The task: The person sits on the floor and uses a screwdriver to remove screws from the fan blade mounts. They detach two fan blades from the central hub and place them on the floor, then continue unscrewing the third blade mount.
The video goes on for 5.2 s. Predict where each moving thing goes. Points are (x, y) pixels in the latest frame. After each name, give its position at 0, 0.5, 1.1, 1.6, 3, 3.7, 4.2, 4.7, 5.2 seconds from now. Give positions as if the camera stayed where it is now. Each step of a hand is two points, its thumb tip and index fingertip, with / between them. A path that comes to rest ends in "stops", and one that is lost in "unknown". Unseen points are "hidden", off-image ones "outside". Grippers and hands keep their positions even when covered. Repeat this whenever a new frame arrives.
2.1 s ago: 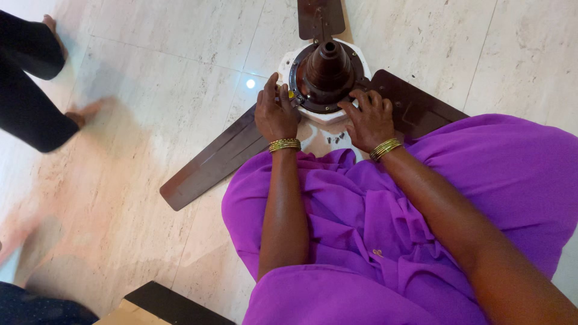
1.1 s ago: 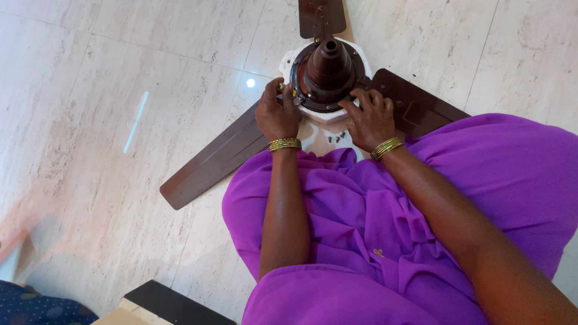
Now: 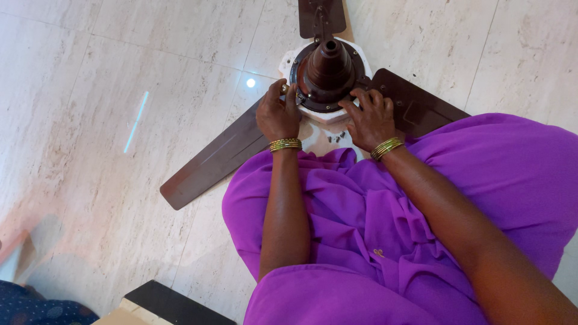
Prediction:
yellow screwdriver: (286, 89) (287, 89) (287, 90) (262, 89) (302, 99) (332, 130) (337, 133) (333, 123) (339, 119)
left hand: (295, 85)/(284, 80) (289, 92)/(280, 68) (296, 88)/(286, 84) (267, 83)/(266, 85) (299, 99)/(295, 96) (328, 134)/(326, 131) (330, 134)/(330, 133) (335, 130)/(331, 125) (337, 125)/(330, 86)

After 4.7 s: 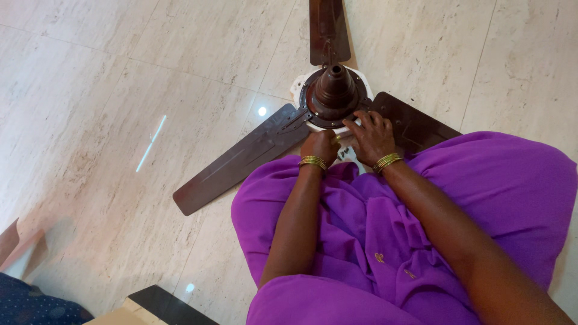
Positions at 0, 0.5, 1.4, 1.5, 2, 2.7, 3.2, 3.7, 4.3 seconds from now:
yellow screwdriver: (336, 139) (342, 133) (341, 106) (344, 106) (359, 113) (380, 128) (384, 131) (384, 122) (377, 104)
left hand: (338, 145)/(334, 141) (340, 140)/(334, 105) (311, 111)/(291, 81) (307, 111)/(289, 87) (305, 114)/(289, 96) (311, 123)/(298, 115) (307, 122)/(302, 118) (312, 112)/(306, 106) (308, 98)/(289, 86)
right hand: (355, 145)/(346, 122) (343, 139)/(340, 120) (349, 108)/(352, 105) (354, 104)/(357, 103) (366, 102)/(368, 105) (390, 113)/(389, 119) (397, 117)/(395, 122) (398, 108)/(398, 113) (394, 94)/(391, 99)

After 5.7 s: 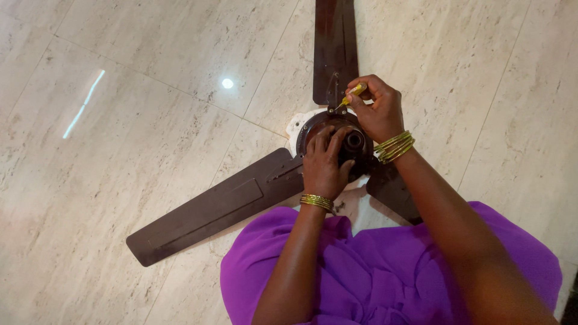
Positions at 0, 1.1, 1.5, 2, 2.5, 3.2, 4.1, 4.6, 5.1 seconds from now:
yellow screwdriver: (350, 97) (350, 96) (438, 154) (403, 199) (486, 198) (441, 215) (446, 187) (445, 186) (476, 152)
brown fan blade: (394, 193) (394, 193) (394, 193) (450, 212) (560, 225) (491, 171) (482, 159) (475, 152) (492, 113)
left hand: (352, 165)/(347, 128) (357, 167)/(348, 125) (347, 163)/(345, 114) (340, 153)/(319, 123) (341, 149)/(329, 129) (337, 150)/(329, 135) (340, 145)/(334, 133) (337, 148)/(332, 137) (329, 148)/(324, 139)
right hand: (348, 94)/(350, 88) (351, 93)/(353, 85) (415, 159)/(429, 148) (390, 215)/(418, 162) (456, 204)/(530, 143) (443, 195)/(405, 197) (445, 194)/(445, 189) (432, 191)/(445, 191) (469, 156)/(469, 156)

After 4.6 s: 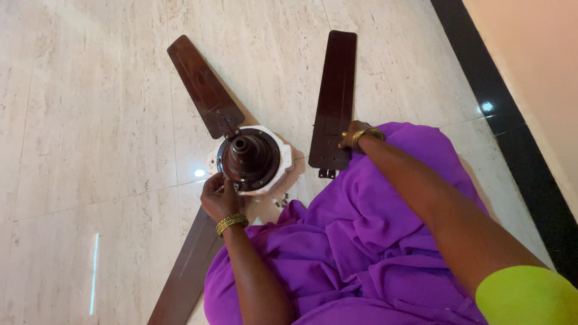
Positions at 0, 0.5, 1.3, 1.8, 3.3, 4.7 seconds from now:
yellow screwdriver: (345, 135) (350, 97) (372, 79) hidden (308, 168) (323, 161)
brown fan blade: (335, 101) (330, 70) (350, 57) (344, 62) stops
brown fan blade: (188, 269) (188, 269) (188, 269) (188, 269) (185, 271) (229, 149)
left hand: (228, 178)/(221, 174) (229, 181)/(223, 179) (228, 181)/(223, 180) (228, 180)/(223, 177) (211, 208)/(216, 205) (273, 178)/(269, 178)
right hand: (339, 146)/(352, 138) (347, 103)/(350, 102) (366, 88)/(372, 84) (338, 149)/(338, 144) (318, 171)/(310, 172) (310, 176)/(301, 169)

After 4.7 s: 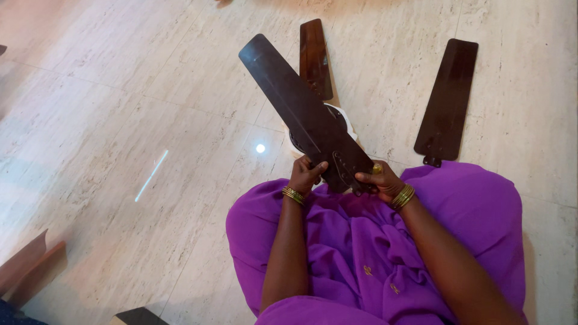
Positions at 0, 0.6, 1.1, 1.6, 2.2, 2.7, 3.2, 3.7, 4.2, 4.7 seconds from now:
yellow screwdriver: (377, 169) (428, 149) (458, 143) hidden hidden hidden (447, 144) (425, 153) (415, 154) (377, 148)
brown fan blade: (305, 113) (391, 81) (471, 95) (474, 99) (472, 94) (473, 98) (470, 112) stops
left hand: (327, 162)/(324, 162) (304, 158)/(303, 159) (308, 157)/(305, 157) (310, 163)/(307, 161) (307, 164)/(304, 162) (307, 167)/(306, 165) (309, 170)/(308, 167) (308, 170)/(307, 168) (307, 168)/(306, 166) (295, 161)/(288, 156)
right hand: (359, 175)/(354, 168) (411, 138)/(416, 143) (457, 119)/(460, 124) (466, 182)/(464, 167) (443, 155)/(460, 155) (453, 140)/(454, 131) (431, 141)/(447, 128) (413, 146)/(422, 137) (402, 150)/(409, 140) (366, 151)/(368, 145)

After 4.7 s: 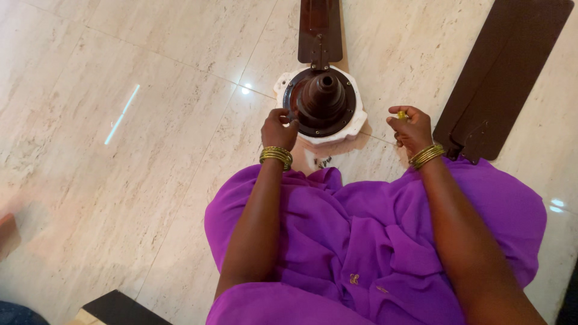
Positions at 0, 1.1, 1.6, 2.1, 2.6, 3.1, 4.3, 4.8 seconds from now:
yellow screwdriver: (402, 118) (363, 123) (366, 125) (373, 121) (372, 71) (330, 59) (319, 58) (318, 58)
left hand: (296, 121)/(287, 111) (312, 119)/(288, 87) (334, 110)/(307, 72) (329, 110)/(305, 77) (332, 114)/(302, 80) stops
right hand: (388, 120)/(390, 112) (345, 123)/(355, 112) (349, 128)/(356, 117) (357, 124)/(365, 113) (370, 66)/(377, 58) (329, 55)/(335, 49) (320, 57)/(318, 40) (320, 58)/(314, 38)

